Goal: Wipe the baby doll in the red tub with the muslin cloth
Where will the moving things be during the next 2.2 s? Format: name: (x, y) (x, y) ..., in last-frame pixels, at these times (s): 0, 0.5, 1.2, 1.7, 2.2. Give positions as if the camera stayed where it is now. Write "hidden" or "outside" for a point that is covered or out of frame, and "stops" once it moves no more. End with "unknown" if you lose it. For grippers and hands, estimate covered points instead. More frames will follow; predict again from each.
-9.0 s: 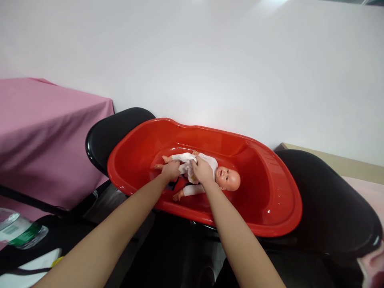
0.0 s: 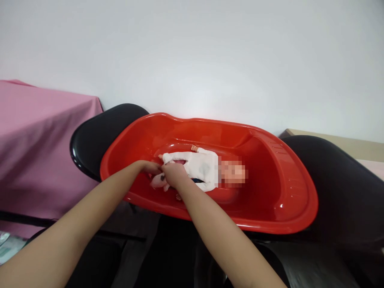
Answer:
patterned muslin cloth: hidden (175, 175) (173, 161) (173, 159) (183, 151)

